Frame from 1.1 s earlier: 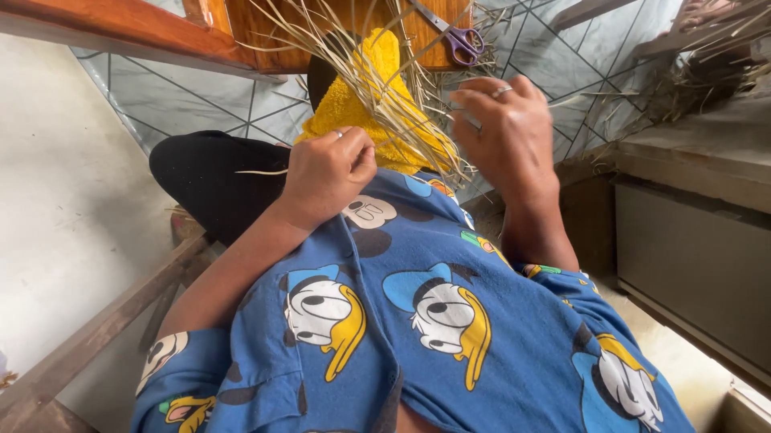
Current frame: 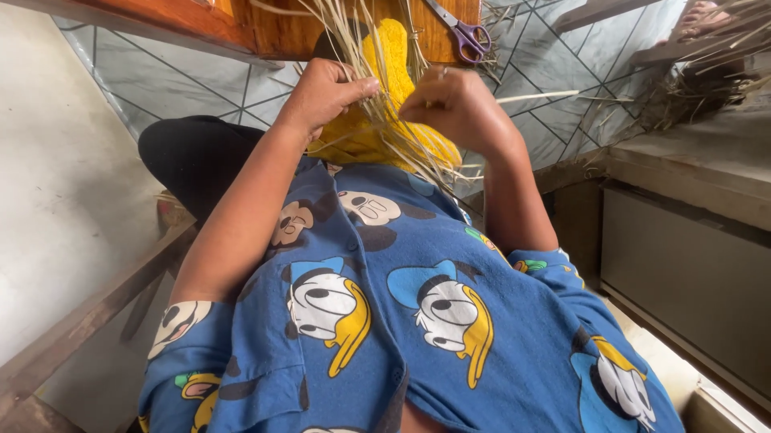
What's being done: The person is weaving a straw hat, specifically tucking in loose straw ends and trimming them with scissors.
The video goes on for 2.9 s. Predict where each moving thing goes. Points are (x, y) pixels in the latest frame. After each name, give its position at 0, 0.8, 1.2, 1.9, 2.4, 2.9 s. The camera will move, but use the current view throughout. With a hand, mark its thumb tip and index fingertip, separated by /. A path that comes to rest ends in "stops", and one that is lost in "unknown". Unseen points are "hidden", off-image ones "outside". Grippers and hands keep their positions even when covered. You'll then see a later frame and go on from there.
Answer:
left hand: (377, 83)/(379, 91) (361, 109)/(363, 100) (356, 102)/(360, 96) (367, 105)/(368, 98) (377, 99)/(371, 102) (369, 98)/(375, 96)
right hand: (398, 118)/(398, 116) (381, 92)/(385, 87) (378, 94)/(382, 89) (381, 90)/(386, 85) (372, 90)/(377, 80) (370, 121)/(374, 119)

